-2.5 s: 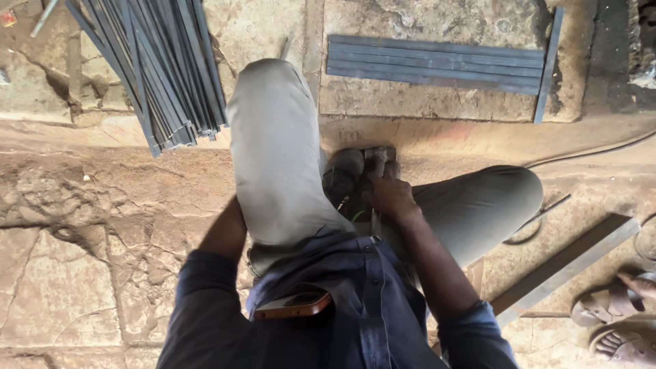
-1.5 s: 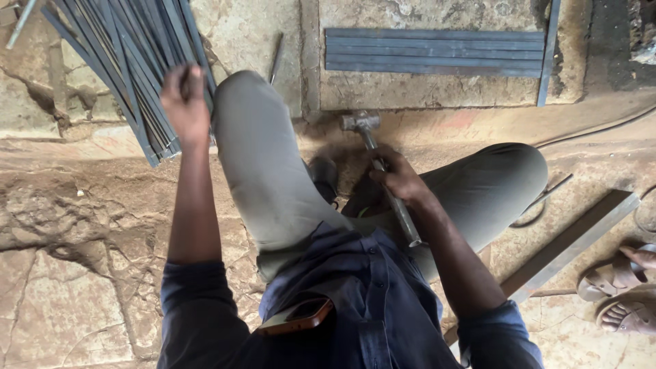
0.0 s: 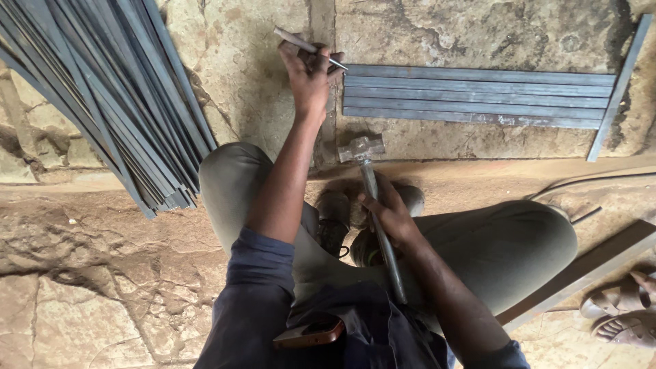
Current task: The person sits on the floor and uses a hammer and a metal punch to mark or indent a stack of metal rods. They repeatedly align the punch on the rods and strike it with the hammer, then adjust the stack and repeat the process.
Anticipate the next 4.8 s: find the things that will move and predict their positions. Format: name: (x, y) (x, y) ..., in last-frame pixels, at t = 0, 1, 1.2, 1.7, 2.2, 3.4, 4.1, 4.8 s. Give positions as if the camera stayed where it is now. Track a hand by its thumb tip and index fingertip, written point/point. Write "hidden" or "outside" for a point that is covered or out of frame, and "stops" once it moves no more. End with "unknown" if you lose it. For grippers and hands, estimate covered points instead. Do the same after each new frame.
steel hammer with metal handle: (372, 195) (371, 194) (371, 195) (372, 195) (372, 196) (421, 109) (391, 192) (387, 193)
pointed metal punch: (310, 48) (316, 51) (318, 51) (319, 52) (326, 49) (366, 78) (313, 66) (316, 68)
left hand: (323, 52)/(292, 38) (328, 55)/(308, 39) (331, 56)/(312, 38) (332, 57)/(310, 38) (340, 57)/(321, 40) (368, 78)/(366, 67) (327, 67)/(308, 54) (330, 69)/(316, 60)
right hand: (361, 198)/(373, 171) (360, 199)/(374, 176) (361, 198)/(373, 178) (362, 196)/(372, 176) (382, 183)/(360, 194) (433, 125)/(443, 100) (379, 194)/(381, 197) (375, 192)/(376, 197)

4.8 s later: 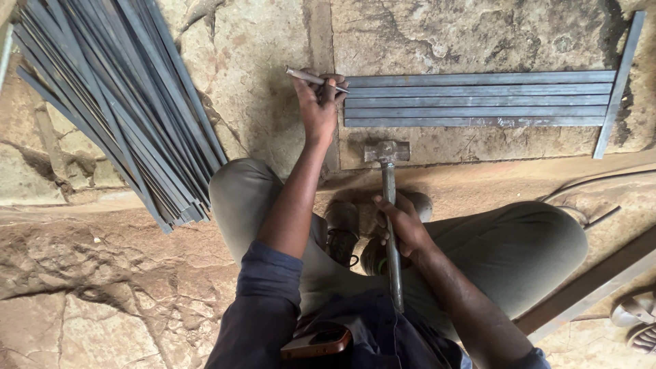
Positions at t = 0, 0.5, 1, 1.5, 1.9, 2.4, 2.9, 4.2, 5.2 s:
steel hammer with metal handle: (390, 198) (390, 198) (390, 199) (632, 185) (437, 141) (401, 197) (396, 190) outside (400, 181)
pointed metal punch: (317, 80) (317, 80) (330, 78) (358, 85) (360, 100) (307, 82) (313, 84) (361, 113) (312, 101)
left hand: (330, 80)/(316, 72) (330, 80)/(316, 71) (341, 79)/(334, 73) (363, 86)/(362, 77) (362, 92)/(362, 84) (320, 81)/(302, 72) (326, 83)/(312, 75) (362, 107)/(361, 98) (325, 99)/(313, 92)
right hand: (377, 197)/(379, 202) (378, 197)/(379, 202) (395, 185)/(382, 201) (594, 186)/(545, 174) (429, 144)/(428, 161) (407, 179)/(393, 200) (406, 175)/(388, 196) (617, 247)/(579, 192) (379, 187)/(383, 192)

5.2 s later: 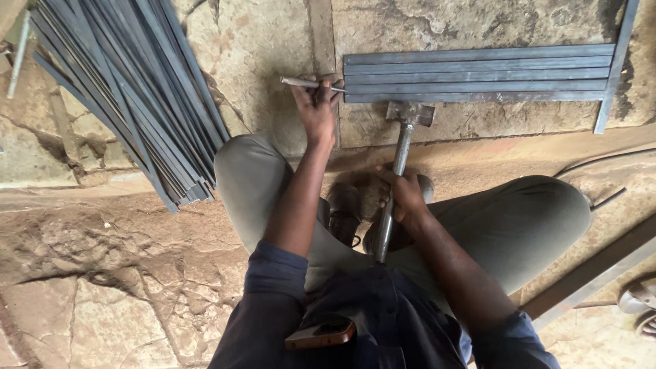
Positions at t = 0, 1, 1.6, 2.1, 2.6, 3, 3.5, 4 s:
pointed metal punch: (313, 85) (316, 82) (319, 83) (317, 75) (326, 76) (334, 76) (306, 80) (310, 79)
right hand: (379, 168)/(383, 173) (384, 175)/(392, 165) (382, 364)/(315, 334) (366, 363)/(310, 322) (366, 356)/(312, 326) (361, 364)/(304, 331) (401, 171)/(411, 164) (383, 175)/(395, 158)

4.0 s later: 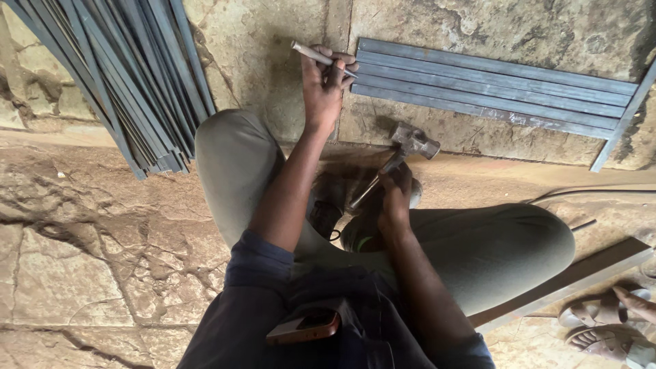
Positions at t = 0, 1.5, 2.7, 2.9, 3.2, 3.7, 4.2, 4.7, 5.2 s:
steel hammer with metal handle: (392, 164) (394, 160) outside (416, 148) (422, 182) (418, 161) stops
pointed metal punch: (324, 59) (327, 59) (375, 85) (365, 85) (318, 59) (317, 58) (323, 56) stops
left hand: (339, 60)/(330, 52) (343, 61)/(333, 52) (374, 88)/(380, 76) (368, 85)/(373, 71) (335, 59)/(327, 49) (332, 58)/(321, 51) (339, 59)/(330, 51) stops
right hand: (383, 174)/(396, 157) (382, 172)/(391, 158) (581, 278)/(545, 217) (395, 168)/(404, 163) (400, 186)/(407, 189) (397, 161)/(402, 162) stops

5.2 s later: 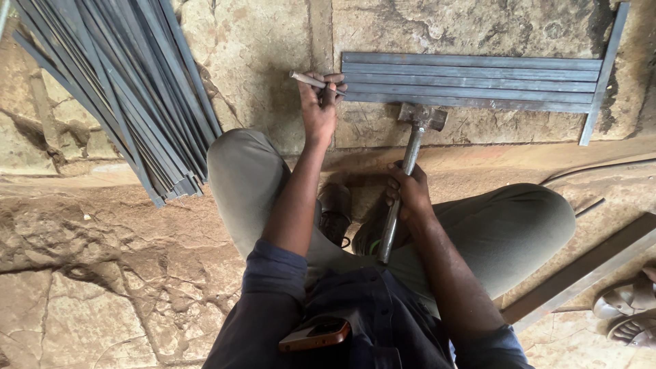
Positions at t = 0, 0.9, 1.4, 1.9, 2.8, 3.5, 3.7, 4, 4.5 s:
steel hammer with metal handle: (410, 161) (412, 173) outside (398, 198) (363, 216) (374, 222) (374, 220) (378, 229) (383, 223)
pointed metal punch: (317, 83) (342, 95) (356, 110) (317, 93) (315, 94) (348, 116) (358, 132) (360, 136) (376, 153)
left hand: (330, 83)/(322, 77) (350, 100)/(347, 100) (357, 111)/(360, 101) (331, 96)/(330, 90) (327, 97)/(327, 107) (348, 120)/(347, 128) (359, 135)/(354, 132) (362, 142)/(357, 135) (377, 158)/(378, 152)
right hand: (390, 165)/(395, 166) (398, 184)/(402, 190) (580, 237)/(550, 193) (379, 226)/(386, 225) (362, 235)/(366, 221) (359, 242)/(366, 221) (358, 243)/(368, 223) (367, 237)/(377, 213) (392, 202)/(398, 184)

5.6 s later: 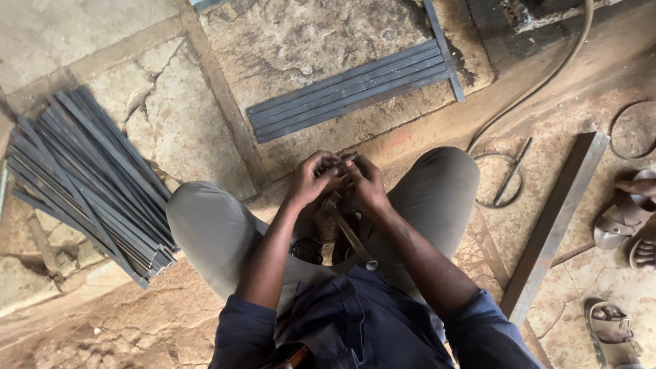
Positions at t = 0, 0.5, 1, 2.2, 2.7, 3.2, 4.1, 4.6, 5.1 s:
pointed metal punch: (334, 166) (246, 114) (302, 107) (309, 111) (304, 114) (290, 123) (250, 141) (258, 149) (251, 141)
set of five flat blue-grey metal rods: (348, 90) (348, 90) (342, 77) (344, 79) (339, 84) (329, 95) (286, 115) stops
left hand: (336, 170)/(334, 160) (259, 121)/(248, 116) (311, 118)/(297, 98) (313, 113)/(317, 89) (310, 119)/(310, 90) (299, 131)/(293, 95) (247, 134)/(240, 123) (250, 152)/(257, 138) (245, 149)/(244, 130)
right hand: (348, 164)/(344, 162) (351, 89)/(352, 56) (396, 92)/(396, 54) (396, 85)/(394, 54) (389, 90)/(388, 61) (380, 101)/(378, 73) (327, 117)/(322, 101) (321, 110)/(315, 100) (330, 108)/(322, 105)

